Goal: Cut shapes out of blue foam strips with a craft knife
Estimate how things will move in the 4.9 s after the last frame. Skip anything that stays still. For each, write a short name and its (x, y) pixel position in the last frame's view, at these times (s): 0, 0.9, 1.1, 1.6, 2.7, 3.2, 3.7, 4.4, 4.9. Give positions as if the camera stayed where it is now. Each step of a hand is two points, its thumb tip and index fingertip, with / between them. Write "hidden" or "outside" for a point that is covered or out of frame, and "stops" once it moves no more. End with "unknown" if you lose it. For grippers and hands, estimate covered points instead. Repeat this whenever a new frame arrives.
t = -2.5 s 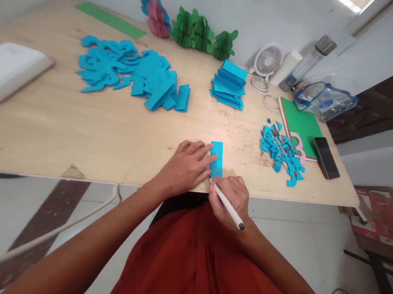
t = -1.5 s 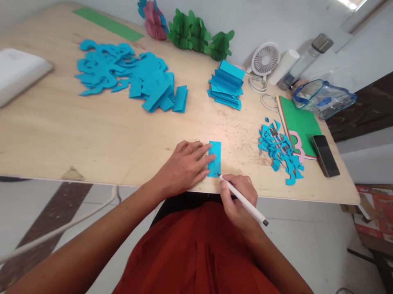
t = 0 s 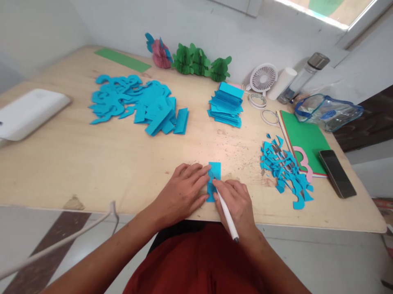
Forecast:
white pen: (227, 215) (226, 215) (226, 215) (226, 216) (232, 181) (231, 182) (232, 186) (234, 190) (236, 189)
left hand: (205, 192)/(211, 181) (198, 198)/(211, 182) stops
right hand: (216, 193)/(210, 183) (216, 193)/(210, 183) (215, 193)/(210, 183) (216, 192)/(210, 182) (215, 174)/(212, 173) (215, 175)/(211, 173) (216, 177)/(212, 177) (218, 180)/(215, 181) (219, 180)/(215, 177)

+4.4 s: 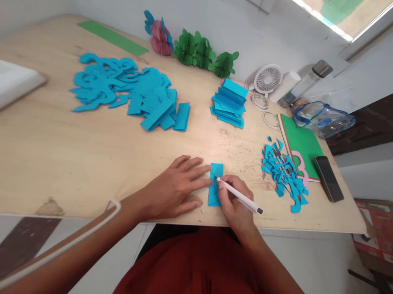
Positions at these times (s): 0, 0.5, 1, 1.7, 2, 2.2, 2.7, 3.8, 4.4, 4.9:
white pen: (239, 195) (241, 194) (235, 200) (239, 187) (243, 189) (242, 193) (244, 189) (240, 188) (242, 189) (243, 189)
right hand: (223, 184)/(218, 184) (223, 183)/(219, 180) (221, 185)/(214, 180) (220, 181)/(217, 183) (222, 180)/(219, 180) (221, 181)/(218, 176) (222, 180)/(218, 177) (221, 179)/(215, 183) (223, 180)/(218, 184) (223, 179)/(219, 182)

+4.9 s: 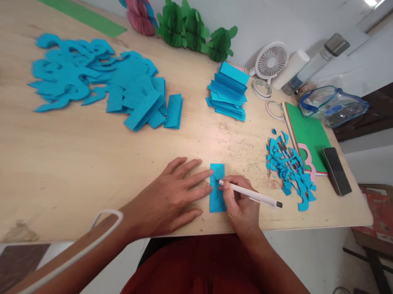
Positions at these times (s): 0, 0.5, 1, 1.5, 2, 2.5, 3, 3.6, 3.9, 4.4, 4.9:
white pen: (249, 194) (253, 198) (242, 226) (239, 228) (249, 209) (250, 217) (248, 219) (249, 219) (249, 215) (248, 212) (247, 211)
left hand: (202, 209)/(215, 190) (202, 210)/(215, 191) (202, 209)/(217, 192) (207, 201)/(214, 190) stops
right hand: (226, 183)/(221, 186) (228, 187)/(223, 181) (225, 204)/(217, 195) (224, 206)/(217, 196) (226, 201)/(222, 198) (226, 205)/(222, 202) (226, 206)/(220, 205) (226, 205)/(221, 204) (225, 202)/(220, 203) stops

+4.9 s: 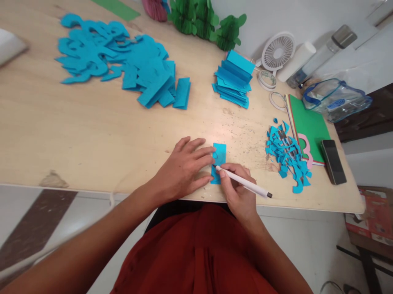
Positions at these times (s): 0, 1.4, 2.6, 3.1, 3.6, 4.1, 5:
white pen: (243, 181) (245, 185) (242, 187) (243, 188) (244, 188) stops
right hand: (223, 171)/(218, 173) (226, 173)/(222, 174) (231, 175)/(224, 179) (229, 177)/(224, 182) stops

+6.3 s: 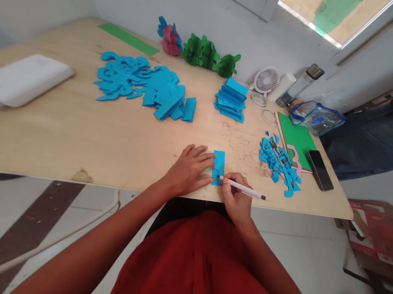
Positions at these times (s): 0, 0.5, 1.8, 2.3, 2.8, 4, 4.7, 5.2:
white pen: (241, 188) (240, 188) (237, 198) (230, 199) (235, 202) (246, 199) stops
folded blue strip: (219, 167) (219, 167) (217, 168) (217, 167) (216, 168) (214, 169) (204, 149) (190, 108)
blue cut-out template: (216, 170) (216, 170) (216, 171) (218, 171) (225, 172) (232, 180) stops
left hand: (210, 180)/(214, 170) (210, 179)/(213, 171) (210, 178)/(215, 168) (213, 167)/(213, 166) (213, 167)/(214, 169) (214, 155)/(215, 153) (201, 132)/(201, 134) (186, 94)/(195, 93)
right hand: (226, 178)/(223, 183) (224, 178)/(221, 182) (226, 182)/(221, 173) (225, 181)/(220, 172) (229, 183)/(225, 172) (237, 182)/(238, 175) stops

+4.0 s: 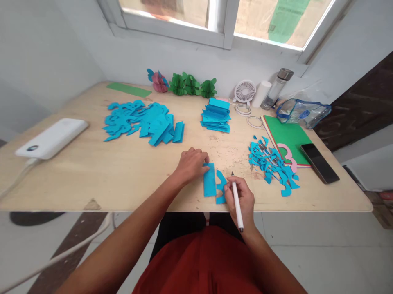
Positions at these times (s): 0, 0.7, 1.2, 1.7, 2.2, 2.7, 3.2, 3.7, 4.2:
white pen: (237, 203) (236, 205) (235, 206) (236, 205) (236, 206) (234, 202) (237, 206) (241, 200) (236, 185)
folded blue strip: (209, 180) (194, 162) (178, 129) stops
blue cut-out template: (221, 187) (221, 187) (221, 188) (221, 188) (221, 188) (221, 188) (221, 188) (223, 184) (219, 172)
folded blue strip: hidden hidden hidden hidden hidden hidden (200, 144) (207, 175) (213, 174)
left hand: (205, 167)/(206, 164) (187, 148)/(188, 150) (172, 119)/(180, 116) (204, 130)/(207, 129) (208, 120)/(209, 119) (209, 112)/(212, 114) (195, 144)/(192, 150) (192, 176)/(200, 175) (206, 180)/(211, 179)
right hand: (227, 189)/(227, 182) (227, 188)/(226, 182) (227, 187)/(225, 183) (226, 188)/(225, 183) (226, 188)/(225, 183) (225, 188)/(224, 184) (227, 187)/(226, 183) (227, 184)/(229, 179) (224, 172)/(225, 167)

